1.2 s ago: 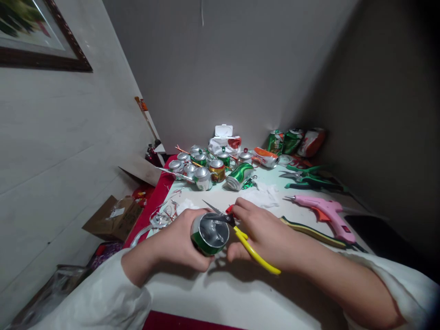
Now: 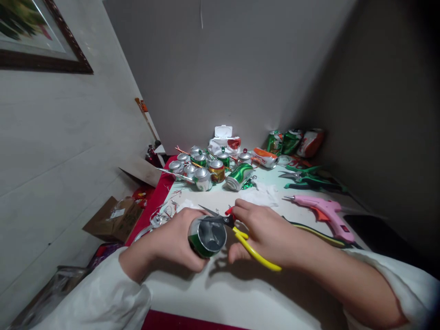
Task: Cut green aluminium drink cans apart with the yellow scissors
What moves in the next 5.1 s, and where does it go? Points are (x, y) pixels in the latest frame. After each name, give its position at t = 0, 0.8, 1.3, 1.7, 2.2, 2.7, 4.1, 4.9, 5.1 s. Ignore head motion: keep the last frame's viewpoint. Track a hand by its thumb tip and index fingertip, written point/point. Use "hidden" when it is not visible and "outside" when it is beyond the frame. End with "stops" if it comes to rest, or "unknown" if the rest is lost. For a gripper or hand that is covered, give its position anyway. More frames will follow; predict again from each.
green and silver open-topped drink can: (207, 237) (206, 239) (202, 231) (204, 226) (208, 230) (207, 230) (207, 230) (206, 234) (207, 229)
scissors with yellow and red handles: (239, 232) (239, 234) (244, 220) (239, 228) (239, 231) (239, 230) (240, 231) (239, 232) (240, 228)
left hand: (206, 259)/(211, 244) (202, 260)/(210, 249) (202, 251)/(206, 235) (208, 247)/(218, 221) (211, 254)/(218, 223) (210, 251)/(218, 223) (211, 252)/(218, 221) (208, 254)/(217, 232) (210, 247)/(218, 216)
right hand: (221, 258)/(236, 229) (219, 257)/(239, 237) (226, 235)/(234, 220) (218, 249)/(236, 219) (217, 252)/(236, 221) (218, 249)/(236, 219) (218, 253)/(235, 221) (219, 241)/(239, 227) (221, 234)/(240, 224)

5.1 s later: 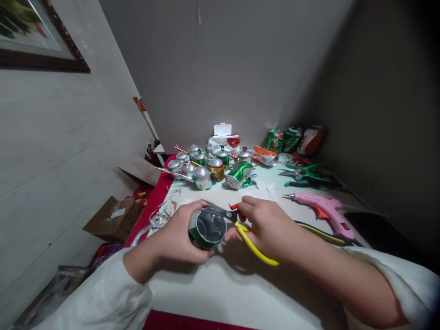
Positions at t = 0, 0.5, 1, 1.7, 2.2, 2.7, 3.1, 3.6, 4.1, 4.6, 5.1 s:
green and silver open-topped drink can: (207, 228) (210, 230) (209, 231) (210, 235) (207, 239) (210, 224) (210, 229) (206, 221) (207, 222) (207, 223) (209, 226)
left hand: (210, 246)/(218, 215) (214, 249)/(219, 226) (214, 252)/(218, 230) (210, 257)/(209, 238) (203, 258)/(212, 247) (214, 239)/(216, 216) (220, 244)/(218, 219) (208, 234)/(212, 204) (212, 238)/(213, 211) stops
right hand: (221, 232)/(240, 222) (217, 250)/(235, 219) (218, 247)/(238, 224) (218, 260)/(233, 224) (218, 254)/(238, 230) (216, 250)/(234, 215) (217, 247)/(239, 225) (223, 246)/(235, 215) (215, 246)/(236, 220) (216, 241)/(239, 223) (219, 248)/(236, 219)

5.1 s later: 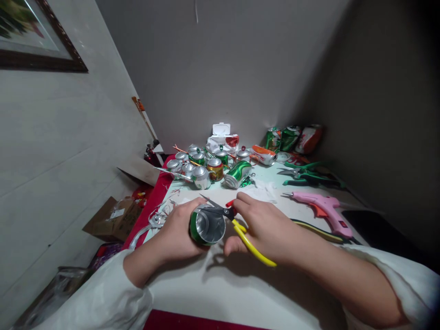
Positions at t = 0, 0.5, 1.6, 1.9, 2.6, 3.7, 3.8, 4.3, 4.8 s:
green and silver open-topped drink can: (208, 225) (207, 227) (207, 233) (205, 222) (207, 228) (207, 234) (206, 235) (203, 222) (201, 220)
scissors with yellow and red handles: (237, 225) (238, 227) (238, 230) (239, 222) (236, 227) (237, 229) (236, 230) (237, 224) (242, 210)
left hand: (212, 240)/(214, 213) (215, 243)/(213, 218) (212, 253)/(214, 234) (219, 242)/(212, 195) (215, 246)/(213, 216) (211, 248)/(213, 235) (208, 248)/(210, 239) (218, 238)/(215, 206) (209, 233)/(212, 199)
right hand: (217, 247)/(235, 219) (217, 243)/(238, 223) (219, 248)/(237, 225) (218, 235)/(237, 218) (216, 246)/(235, 220) (217, 249)/(235, 223) (218, 250)/(235, 225) (217, 239)/(236, 221) (220, 214)/(240, 216)

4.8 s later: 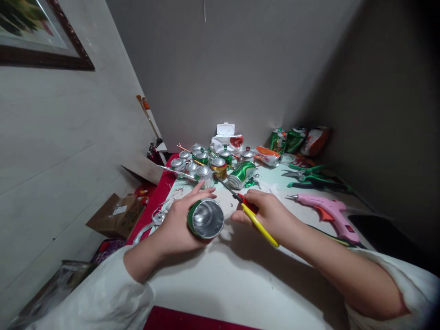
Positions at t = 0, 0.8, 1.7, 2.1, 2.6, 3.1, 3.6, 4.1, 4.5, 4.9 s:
green and silver open-topped drink can: (206, 219) (204, 221) (188, 211) (190, 215) (223, 254) (218, 240) (196, 219) (205, 240) (234, 249) (262, 230)
scissors with yellow and red handles: (247, 210) (238, 221) (305, 226) (314, 225) (320, 224) (315, 217) (301, 204) (264, 221) (270, 236) (312, 227)
left hand: (214, 233)/(217, 198) (207, 222)/(207, 200) (208, 229)/(185, 201) (208, 221)/(194, 201) (244, 255)/(219, 203) (236, 244)/(218, 209) (213, 228)/(195, 197) (226, 240)/(221, 225) (248, 277)/(245, 231) (281, 276)/(267, 233)
right hand: (225, 213)/(245, 216) (217, 229)/(234, 227) (290, 228)/(308, 229) (301, 227)/(319, 226) (309, 224)/(326, 225) (317, 220)/(318, 210) (296, 203)/(298, 194) (241, 239)/(250, 218) (241, 247)/(249, 231) (283, 237)/(274, 215)

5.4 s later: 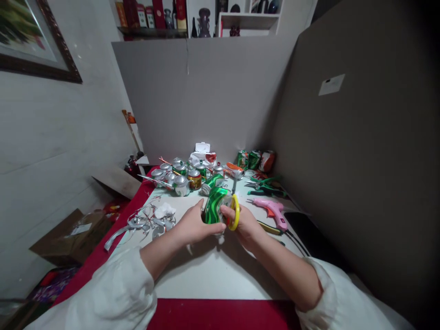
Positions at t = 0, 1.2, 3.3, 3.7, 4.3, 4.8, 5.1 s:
green and silver open-topped drink can: (217, 207) (208, 203) (214, 213) (219, 221) (195, 199) (201, 202) (203, 204)
scissors with yellow and red handles: (235, 204) (221, 217) (230, 221) (235, 230) (226, 224) (231, 235) (231, 236)
left hand: (223, 230)/(219, 208) (205, 226)/(203, 221) (220, 236)/(213, 232) (224, 251)/(217, 239) (197, 220)/(193, 220) (199, 220)/(193, 217) (197, 224)/(194, 218)
right hand: (220, 206)/(217, 206) (212, 217)/(210, 216) (218, 213)/(218, 228) (214, 217)/(222, 222) (218, 230)/(220, 223) (222, 245)/(225, 238) (225, 249)/(230, 243)

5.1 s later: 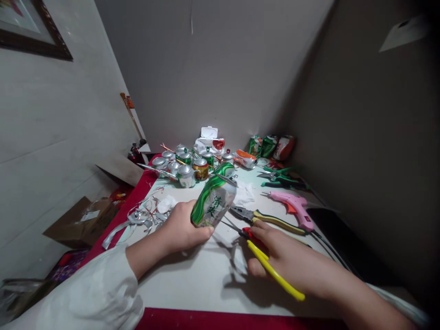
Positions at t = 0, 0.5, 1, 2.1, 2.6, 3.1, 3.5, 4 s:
green and silver open-topped drink can: (214, 202) (214, 202) (214, 204) (209, 210) (213, 219) (214, 223) (213, 219) (212, 217)
scissors with yellow and red handles: (252, 245) (253, 246) (252, 250) (247, 255) (245, 262) (246, 267) (244, 261) (244, 259)
left hand: (208, 227)/(203, 219) (208, 228)/(203, 221) (207, 230)/(205, 220) (204, 246)/(215, 229) (205, 263)/(206, 243) (194, 250)/(212, 247) (204, 251)/(205, 242) (206, 250)/(205, 239)
right hand: (246, 264)/(251, 254) (245, 268)/(248, 252) (238, 265)/(256, 260) (229, 268)/(248, 269) (232, 285)/(249, 275) (226, 289)/(243, 291) (230, 282)/(247, 272) (229, 276)/(249, 271)

